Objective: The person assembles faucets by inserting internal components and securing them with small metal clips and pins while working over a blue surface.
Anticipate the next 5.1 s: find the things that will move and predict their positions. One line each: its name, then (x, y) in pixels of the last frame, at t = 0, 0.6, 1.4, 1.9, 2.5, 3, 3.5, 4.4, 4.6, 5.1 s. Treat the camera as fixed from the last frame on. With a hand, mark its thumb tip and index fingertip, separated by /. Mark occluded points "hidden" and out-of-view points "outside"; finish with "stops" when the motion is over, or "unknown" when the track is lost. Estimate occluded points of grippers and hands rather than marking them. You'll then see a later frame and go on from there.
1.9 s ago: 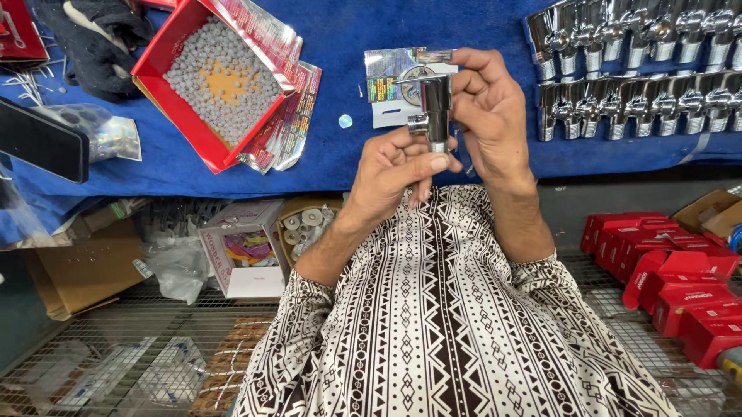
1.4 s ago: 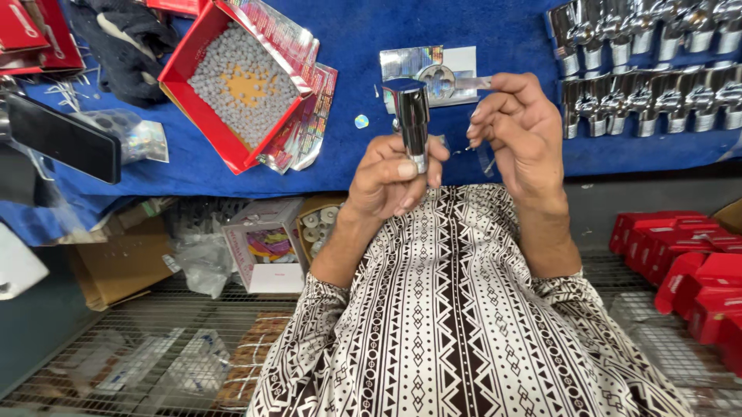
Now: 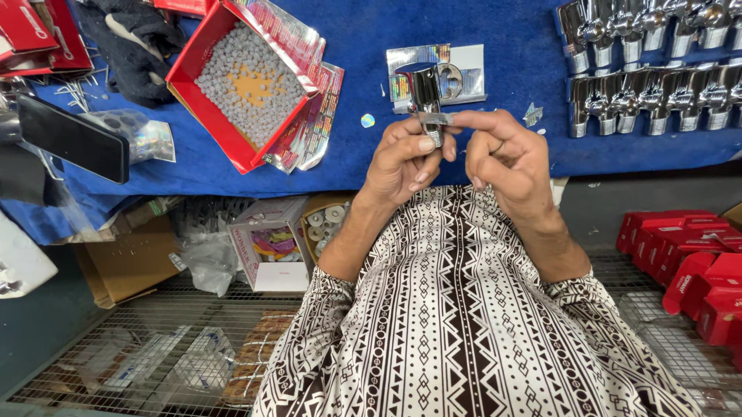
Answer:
chrome angle valve faucet: (425, 98) (434, 102) (484, 84) (494, 93) (477, 117) (495, 118) (492, 123) (502, 114) (498, 119) (515, 95)
holographic sticker strip: (435, 118) (436, 113) (486, 94) hidden hidden hidden hidden hidden hidden hidden
left hand: (428, 137)/(453, 127) (432, 141)/(457, 132) (460, 120)/(498, 119) (478, 137)/(490, 136) (450, 159)/(458, 159) (246, 88)/(243, 84) (265, 81)/(261, 73) (490, 116)/(499, 102) (488, 115)/(496, 101) (497, 111)/(505, 78)
right hand: (471, 156)/(459, 119) (469, 135)/(473, 99) (513, 149)/(528, 96) (454, 167)/(473, 124) (480, 133)/(473, 100) (494, 126)/(490, 101) (490, 128)/(487, 104) (490, 127)/(501, 103) (487, 132)/(498, 109) (508, 133)/(526, 104)

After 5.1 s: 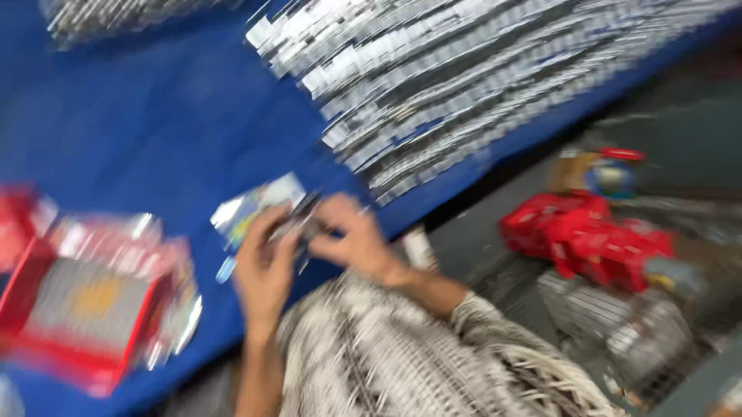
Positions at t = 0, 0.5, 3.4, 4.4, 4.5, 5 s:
chrome angle valve faucet: (300, 218) (332, 230) (319, 253) (274, 149) (275, 130) (291, 134)
left hand: (293, 233)/(285, 213) (317, 238)/(326, 223) unknown
right hand: (314, 241)/(312, 219) (332, 251)/(331, 228) (327, 247)/(318, 235) (293, 156)/(291, 145) (289, 135)/(286, 121) (304, 135)/(303, 122)

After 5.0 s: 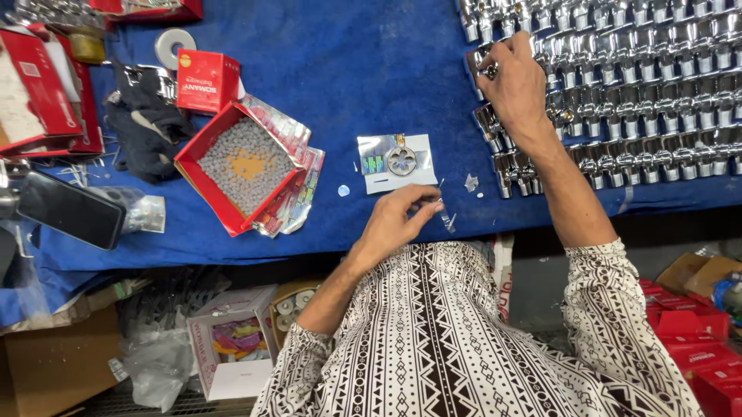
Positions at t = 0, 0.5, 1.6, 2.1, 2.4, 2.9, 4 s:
chrome angle valve faucet: (481, 67) hidden (587, 49) stops
chrome angle valve faucet: hidden hidden (433, 139) (438, 166) (428, 154) (456, 175) (475, 163)
left hand: (436, 204)/(434, 189) outside (396, 128)/(397, 108) (406, 162)/(412, 143) (388, 151)/(392, 130) (332, 135)/(346, 114) (283, 137)/(286, 117)
right hand: (482, 79)/(490, 65) (468, 161)/(466, 160) (459, 166)/(469, 131) (455, 169)/(445, 157) (448, 170)/(441, 151) (431, 198)/(435, 177) (446, 178)/(448, 159)

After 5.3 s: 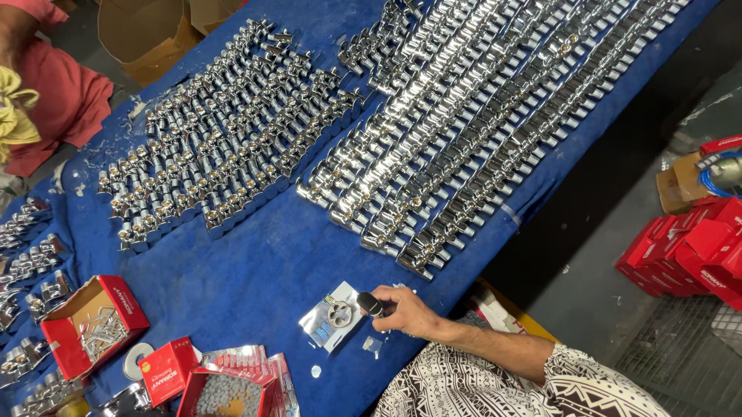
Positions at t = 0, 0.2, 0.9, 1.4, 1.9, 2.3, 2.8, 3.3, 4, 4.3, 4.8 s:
chrome angle valve faucet: (373, 306) (371, 306) (359, 332) (363, 333) (359, 330) (364, 341) (370, 340) (375, 344) (309, 344) (312, 337) (316, 332)
right hand: (374, 326)/(366, 315) (375, 323)/(368, 314) (362, 337)/(355, 327) (378, 346)/(368, 323) (368, 346)/(359, 324) (372, 356)/(368, 338) (382, 357)/(366, 336) (380, 356)/(363, 336) (341, 324)/(330, 321) (342, 323)/(337, 318) (339, 324)/(337, 323)

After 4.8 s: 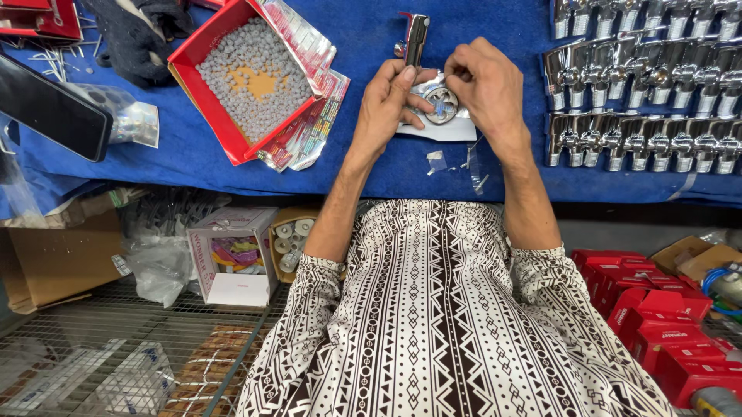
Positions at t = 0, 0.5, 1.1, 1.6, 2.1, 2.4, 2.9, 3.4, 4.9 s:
chrome angle valve faucet: (413, 46) (412, 48) (378, 96) (460, 144) (469, 142) (471, 144) (467, 149) (456, 157) (453, 119)
holographic sticker strip: hidden hidden (460, 47) (505, 48) (512, 62) (516, 70) (524, 84) (521, 143) (518, 142)
left hand: (410, 69)/(420, 72) (407, 68)/(419, 72) (371, 121)/(395, 118) (433, 157)/(466, 175) (440, 154)/(478, 171) (444, 156)/(479, 168) (445, 165)/(442, 139) (429, 154)/(433, 131) (440, 149)/(456, 134)
right hand: (448, 72)/(451, 70) (476, 71)/(482, 49) (442, 121)/(466, 62) (483, 115)/(518, 66) (502, 116)/(560, 84) (501, 117)/(560, 81) (496, 151)/(536, 101) (481, 175)/(535, 141) (527, 137)/(537, 137)

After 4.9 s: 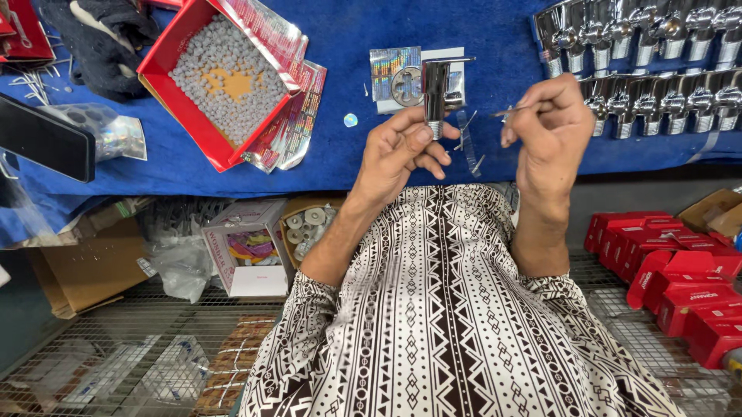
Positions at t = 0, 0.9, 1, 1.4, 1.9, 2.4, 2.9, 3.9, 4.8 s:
chrome angle valve faucet: (436, 95) (438, 91) (438, 92) (437, 92) (437, 91) (437, 91) (435, 91) (454, 101) (485, 127)
holographic sticker strip: (508, 112) (438, 109) (438, 109) (438, 113) (434, 108) (430, 106) (427, 106) (449, 118) hidden
left hand: (425, 129)/(442, 111) (431, 125)/(443, 112) (431, 126)/(442, 111) (429, 125)/(438, 109) (430, 125)/(439, 110) (422, 124)/(439, 105) (420, 122)/(438, 106) (439, 138)/(448, 126) (468, 150)/(476, 140)
right hand: (517, 106)/(527, 105) (466, 128)/(457, 110) (465, 128)/(456, 110) (466, 130)/(456, 112) (459, 126)/(454, 106) (435, 152)/(450, 109) (439, 159)/(460, 115) (480, 138)/(499, 111) (489, 135)/(505, 123)

